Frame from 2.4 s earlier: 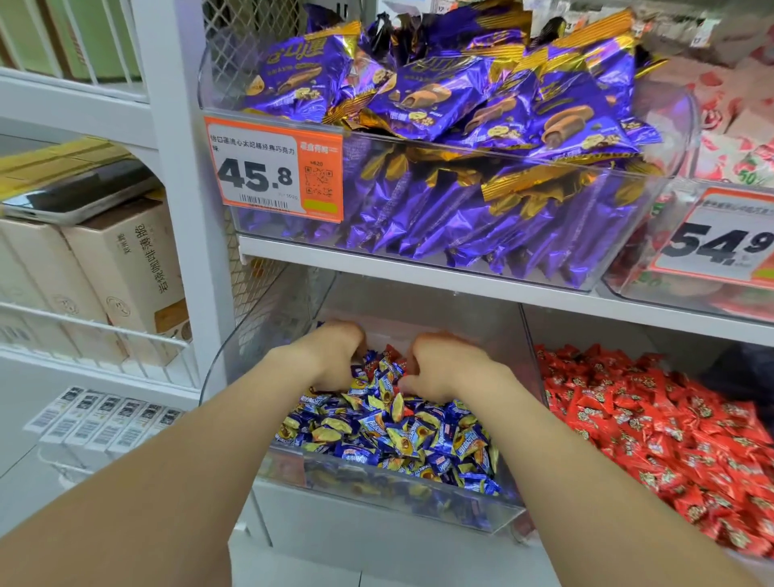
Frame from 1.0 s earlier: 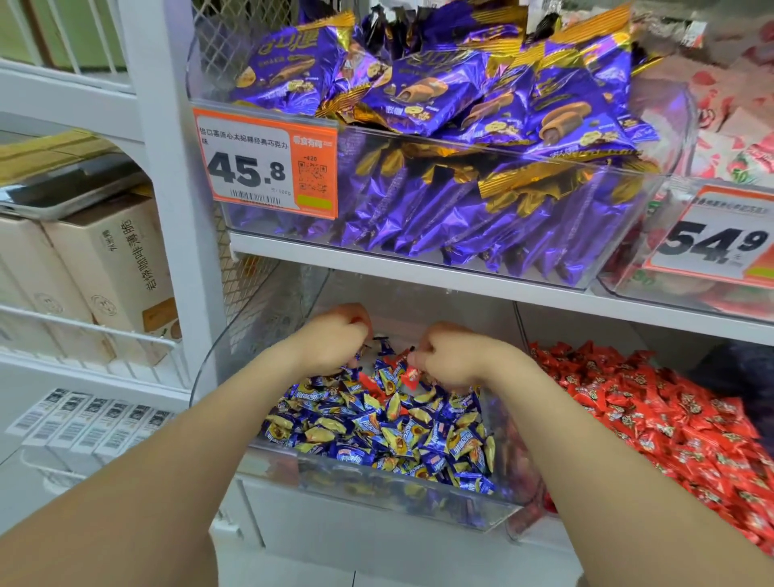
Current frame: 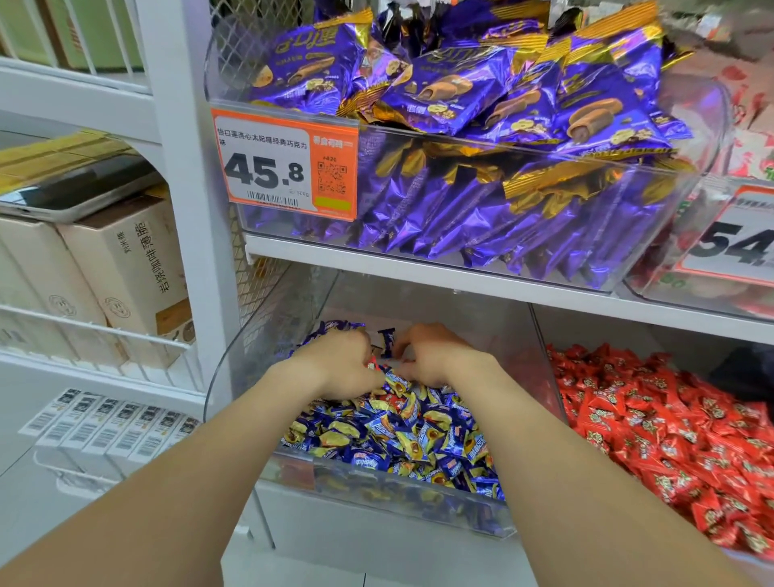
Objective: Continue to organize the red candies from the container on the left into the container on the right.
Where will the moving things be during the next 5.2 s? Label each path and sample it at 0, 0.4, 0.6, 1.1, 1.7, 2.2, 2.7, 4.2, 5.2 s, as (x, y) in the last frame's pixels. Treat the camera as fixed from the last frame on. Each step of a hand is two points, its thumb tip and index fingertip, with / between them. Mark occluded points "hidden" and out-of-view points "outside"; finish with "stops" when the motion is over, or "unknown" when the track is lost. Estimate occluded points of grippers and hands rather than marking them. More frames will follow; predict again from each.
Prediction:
handful of red candies: (409, 356) (417, 349) (427, 345) (416, 380) (431, 371) (588, 401) hidden hidden hidden
handful of red candies: hidden hidden hidden hidden (374, 344) (498, 390) hidden hidden hidden
few red wrapped candies: hidden hidden hidden hidden hidden hidden hidden (398, 404) (395, 378)
left hand: (382, 373)/(357, 376) (359, 353)/(359, 371) (352, 363)/(377, 359) (373, 365)/(365, 366) (378, 338)/(403, 358) (511, 389)/(547, 393) (662, 418)/(691, 382) (359, 384)/(360, 398) (389, 392)/(392, 381)
right hand: (393, 365)/(397, 362) (402, 357)/(414, 361) (405, 350)/(423, 353) (397, 408)/(409, 405) (415, 343)/(415, 357) (557, 350)/(561, 389) (651, 446)/(641, 377) (452, 378)/(437, 370) (430, 362)/(436, 360)

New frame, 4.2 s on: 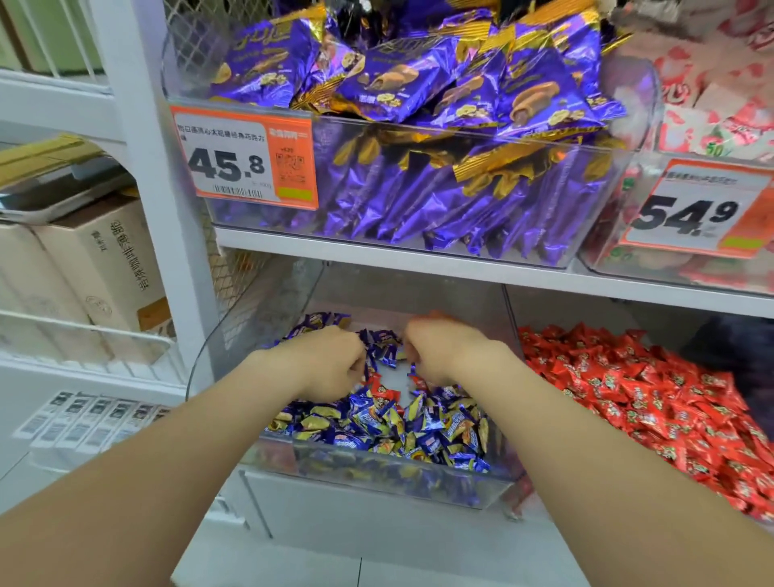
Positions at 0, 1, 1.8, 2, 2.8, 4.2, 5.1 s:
few red wrapped candies: (417, 381) (417, 381) (370, 372) (373, 364) (477, 319) hidden hidden
few red wrapped candies: (380, 389) (377, 364) (353, 368) (349, 362) (383, 345) hidden hidden
left hand: (341, 370)/(342, 385) (371, 378)/(374, 368) (349, 391)/(350, 365) (338, 375)/(350, 355) (375, 345)/(370, 341) (436, 381)/(428, 372) (299, 378)/(322, 335)
right hand: (432, 361)/(417, 355) (409, 346)/(415, 344) (379, 397)/(378, 371) (373, 383)/(367, 357) (448, 323)/(461, 352) (531, 392)/(492, 393) (386, 369)/(369, 343)

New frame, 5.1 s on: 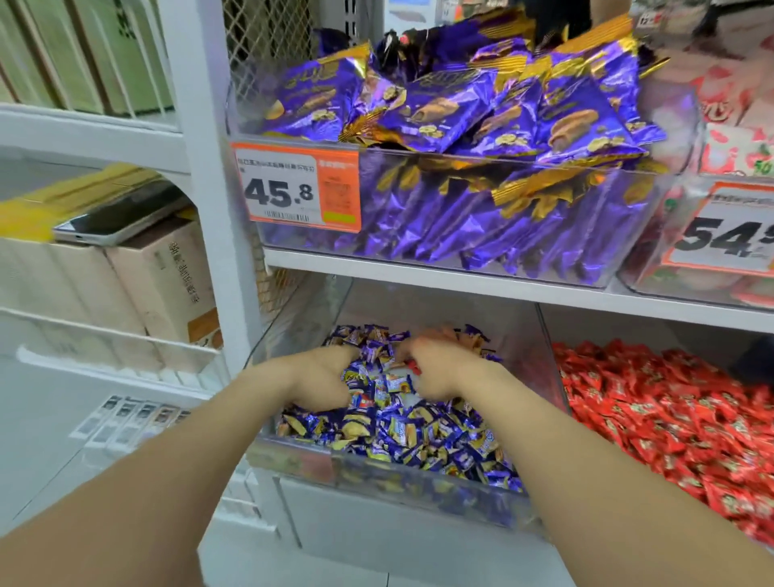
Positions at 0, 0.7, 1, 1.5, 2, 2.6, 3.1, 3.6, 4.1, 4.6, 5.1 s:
few red wrapped candies: (412, 366) (414, 348) (377, 373) (397, 352) (418, 348) (445, 367) (471, 356) (500, 344) (615, 373) hidden hidden
red wrapped candy: hidden (346, 364) hidden hidden hidden (355, 388) (401, 391) (401, 352) (564, 397) hidden hidden
left hand: (333, 390)/(354, 348) (345, 391)/(360, 339) (327, 367)/(340, 364) (336, 374)/(351, 366) (350, 397)/(349, 365) (349, 399)/(331, 391) (427, 410)/(379, 399) (407, 357)/(384, 366) (586, 416)/(598, 396) (616, 457)/(612, 424) (551, 391)/(536, 396)
right hand: (417, 383)/(399, 357) (406, 357)/(411, 357) (379, 378)/(367, 387) (386, 350)/(403, 360) (411, 343)/(418, 359) (431, 376)/(436, 386) (487, 439)/(487, 465) (483, 340)/(469, 347) (607, 385)/(582, 345) (648, 441)/(646, 386) (602, 410)/(565, 397)

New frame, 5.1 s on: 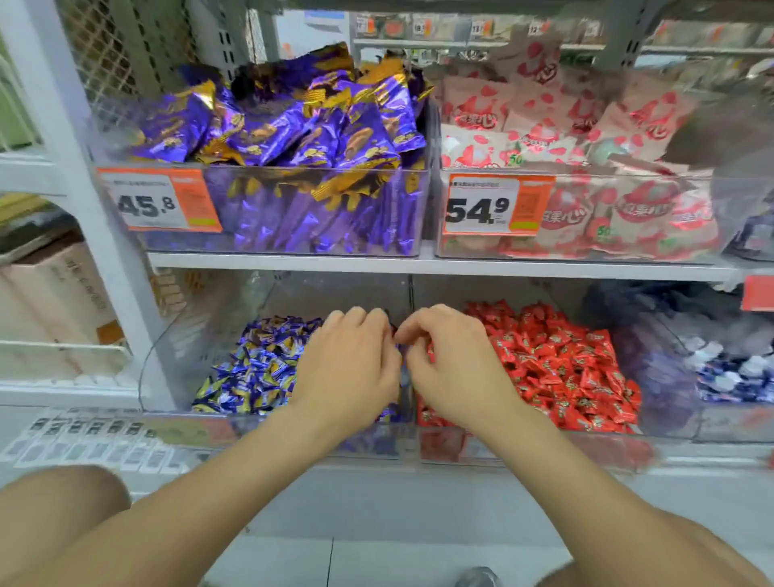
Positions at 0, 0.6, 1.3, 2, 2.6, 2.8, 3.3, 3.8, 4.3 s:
clear bin of blue candies: (284, 378) (284, 378) (289, 379) (290, 350) (287, 361) stops
clear bin of red candies: (528, 381) (528, 381) (528, 381) (528, 381) (528, 381) (507, 379) (500, 354) (509, 362) (509, 362)
left hand: (386, 340)/(379, 345) (227, 400)/(258, 358) (233, 388)/(249, 407) (273, 388)/(272, 367) (438, 422)/(443, 401) (457, 426)/(447, 422) (457, 381)/(433, 385) (460, 403)/(429, 395) (436, 348)/(435, 323)
right hand: (424, 348)/(399, 343) (329, 429)/(297, 391) (282, 382)/(285, 383) (313, 380)/(316, 371) (494, 389)/(477, 387) (593, 447)/(582, 439) (571, 395)/(551, 391) (485, 400)/(495, 407) (433, 327)/(444, 303)

